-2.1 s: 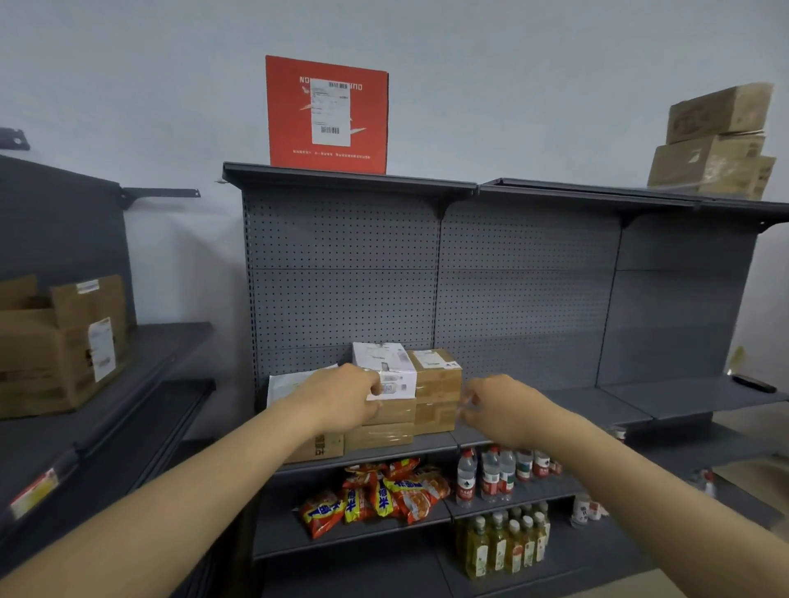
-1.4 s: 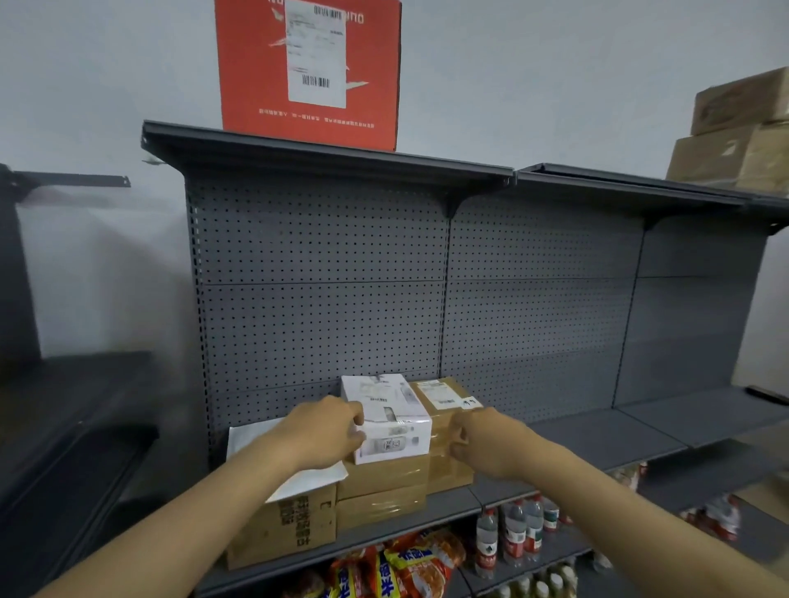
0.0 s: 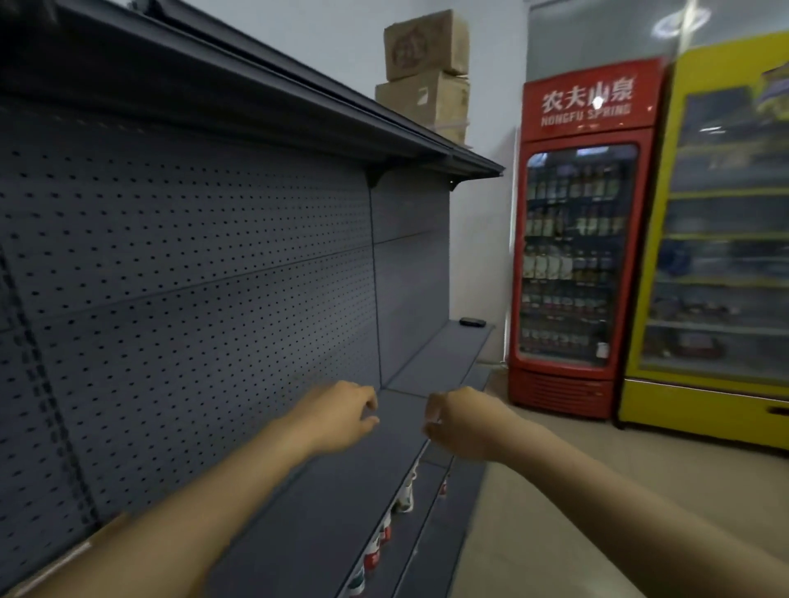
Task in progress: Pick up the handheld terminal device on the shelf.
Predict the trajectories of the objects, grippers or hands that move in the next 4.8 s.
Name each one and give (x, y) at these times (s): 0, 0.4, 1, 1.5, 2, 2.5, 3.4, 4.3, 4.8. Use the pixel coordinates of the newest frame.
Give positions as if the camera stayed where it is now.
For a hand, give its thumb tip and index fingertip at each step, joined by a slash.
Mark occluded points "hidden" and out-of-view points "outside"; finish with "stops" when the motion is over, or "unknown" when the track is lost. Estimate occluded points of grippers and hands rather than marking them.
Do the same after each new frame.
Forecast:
left hand: (381, 414)/(376, 402) (436, 345)/(435, 341) (497, 321)/(495, 320) (525, 295)/(523, 294) (516, 284)/(514, 284) (521, 277)/(520, 277) (524, 265)/(522, 267) (485, 276)/(482, 277) (472, 290)/(468, 293)
right hand: (426, 422)/(434, 415) (465, 354)/(472, 350) (508, 326)/(512, 328) (543, 299)/(547, 302) (533, 285)/(535, 289) (532, 277)/(534, 279) (534, 264)/(536, 267) (491, 279)/(490, 281) (480, 292)/(477, 294)

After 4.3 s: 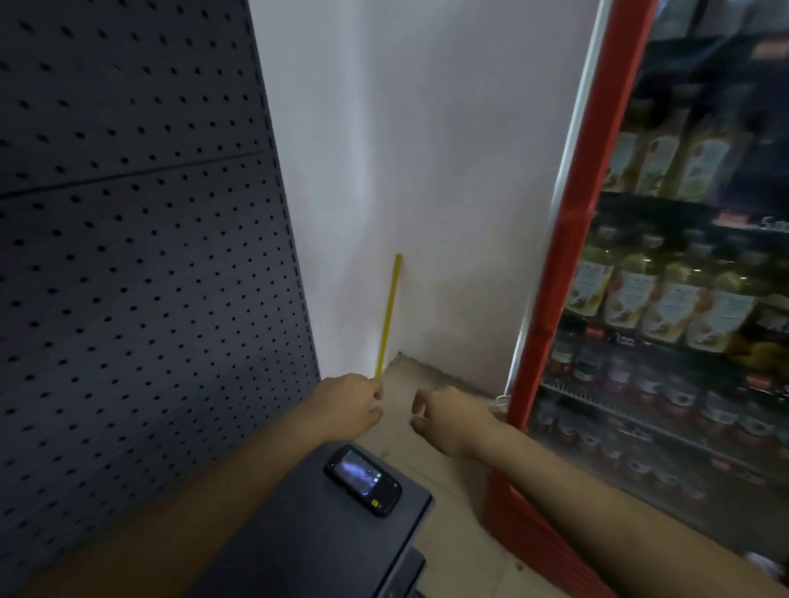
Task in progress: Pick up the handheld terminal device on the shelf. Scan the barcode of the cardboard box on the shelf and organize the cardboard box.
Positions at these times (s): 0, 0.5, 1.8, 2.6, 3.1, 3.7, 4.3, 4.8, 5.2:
black handheld barcode terminal: (364, 480) (364, 480) (359, 478) (347, 485) outside hidden hidden hidden hidden
left hand: (384, 404)/(383, 389) (340, 428)/(332, 426) (302, 512)/(292, 514) (288, 549)/(279, 560) outside unknown
right hand: (410, 414)/(415, 405) (379, 425)/(382, 412) (353, 507)/(371, 457) (350, 519)/(355, 468) outside/(258, 590) unknown

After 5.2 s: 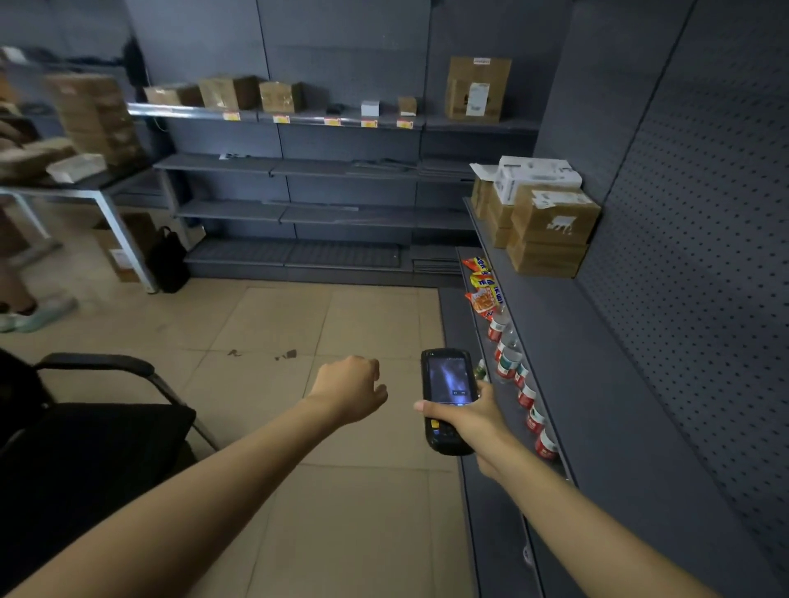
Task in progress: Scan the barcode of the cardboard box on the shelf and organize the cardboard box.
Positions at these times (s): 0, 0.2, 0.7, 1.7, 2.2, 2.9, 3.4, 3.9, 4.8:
black handheld barcode terminal: (450, 398) (433, 354) (418, 287) (431, 214) (443, 182) (520, 173) (553, 180) (548, 190) (526, 194)
left hand: (388, 378)/(377, 368) (374, 330)/(364, 322) (368, 269)/(361, 267) (398, 208)/(393, 208) (413, 183)/(409, 186) (501, 167)/(503, 168) (530, 191)/(548, 184) (515, 199)/(548, 191) (507, 208)/(540, 183)
right hand: (416, 403)/(456, 380) (402, 353)/(436, 344) (395, 284)/(418, 287) (420, 206)/(429, 214) (436, 176)/(436, 184) (518, 167)/(519, 170) (552, 175)/(552, 178) (553, 181)/(553, 189) (526, 187)/(535, 195)

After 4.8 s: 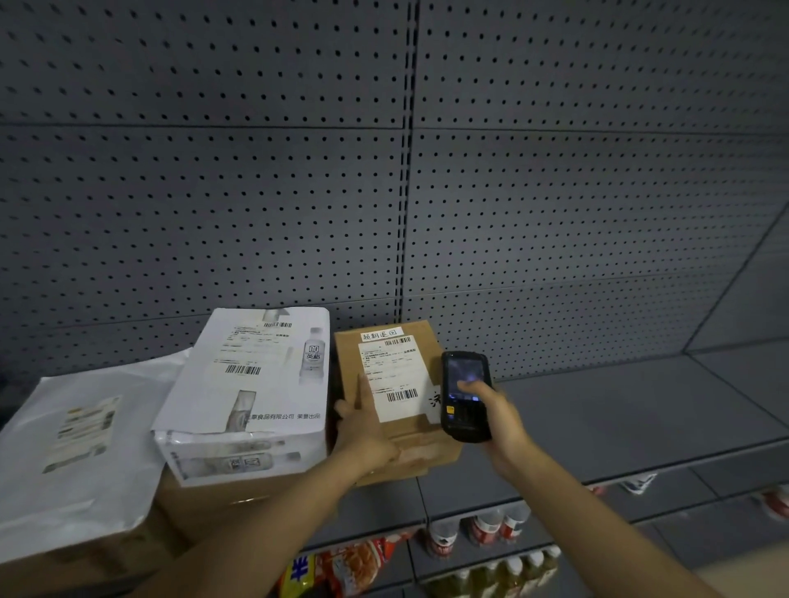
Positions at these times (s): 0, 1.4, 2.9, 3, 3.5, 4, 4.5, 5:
black handheld barcode terminal: (467, 396) (583, 542) (577, 483) (572, 467) (589, 439) (597, 405) (594, 404) (538, 393)
brown cardboard box with a shipping label and two stickers: (393, 385) (440, 371) (467, 361) (481, 362) (503, 374) (499, 382) (501, 387) (512, 392)
left hand: (404, 452)/(359, 365) (449, 465)/(426, 403) (460, 431)/(440, 374) (458, 419)/(451, 360) (522, 417)/(474, 364) (528, 417)/(484, 374) (530, 422)/(486, 383) (510, 425)/(464, 370)
right hand: (457, 388)/(451, 382) outside/(534, 492) (570, 531)/(530, 444) (563, 506)/(531, 431) (571, 454)/(562, 404) (586, 419)/(574, 378) (584, 418)/(570, 380) (528, 411)/(512, 387)

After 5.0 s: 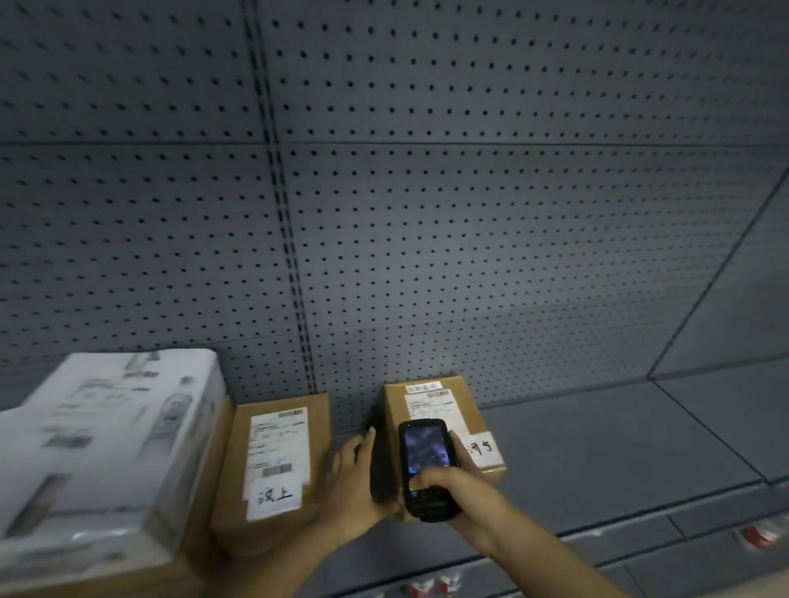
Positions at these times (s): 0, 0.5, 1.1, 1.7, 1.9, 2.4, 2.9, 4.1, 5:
black handheld barcode terminal: (429, 469) (341, 498) (315, 541) (310, 587) outside outside outside outside outside
brown cardboard box labeled 汶上: (274, 469) (274, 469) (304, 482) (308, 482) (311, 492) (322, 492) (324, 500) (337, 523) (360, 422)
left hand: (410, 496)/(371, 422) (262, 534)/(285, 467) (274, 564)/(263, 475) (273, 557)/(237, 478) (270, 580)/(240, 491) outside/(237, 531) outside outside (336, 536)/(288, 457)
right hand: (409, 496)/(404, 457) (312, 527)/(327, 471) (284, 579)/(301, 508) outside/(308, 538) outside/(306, 550) outside outside outside outside

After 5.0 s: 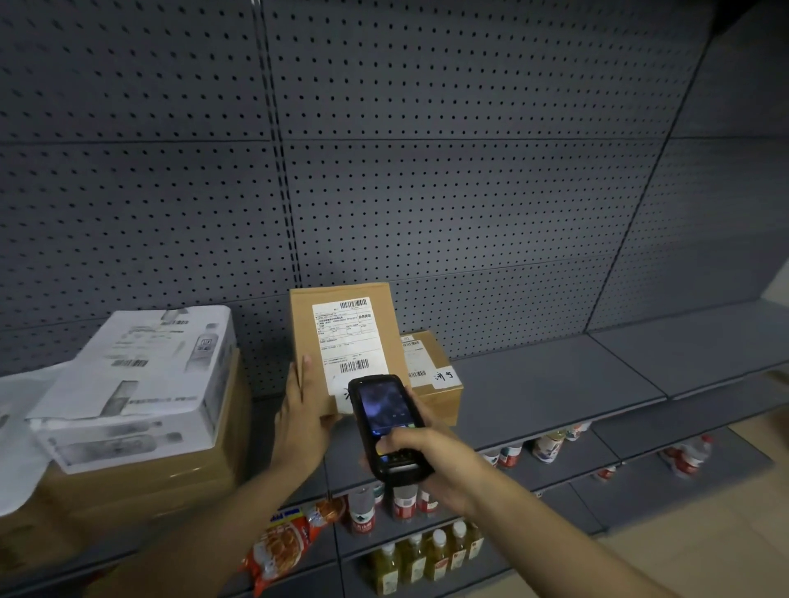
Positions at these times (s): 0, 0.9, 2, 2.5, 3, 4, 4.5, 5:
black handheld barcode terminal: (391, 429) (450, 356) (394, 356) (276, 400) (187, 408) (180, 428) (191, 461) outside
brown cardboard box labeled 汶上: (349, 348) (412, 333) (419, 338) stops
white carton with a bottle picture: (142, 385) (142, 385) (142, 385) (142, 385) (142, 385) (150, 383) (141, 388) (214, 411)
left hand: (336, 413)/(301, 353) (411, 359)/(384, 319) (356, 382)/(329, 341) (225, 408)/(191, 368) (108, 428)/(69, 356) (94, 453)/(66, 374) (102, 483)/(35, 409) (188, 571)/(106, 506)
right hand: (380, 456)/(374, 405) (435, 365)/(440, 332) (381, 373)/(376, 358) (253, 423)/(260, 372) (157, 432)/(178, 385) (148, 463)/(194, 383) (155, 505)/(196, 408) outside/(189, 540)

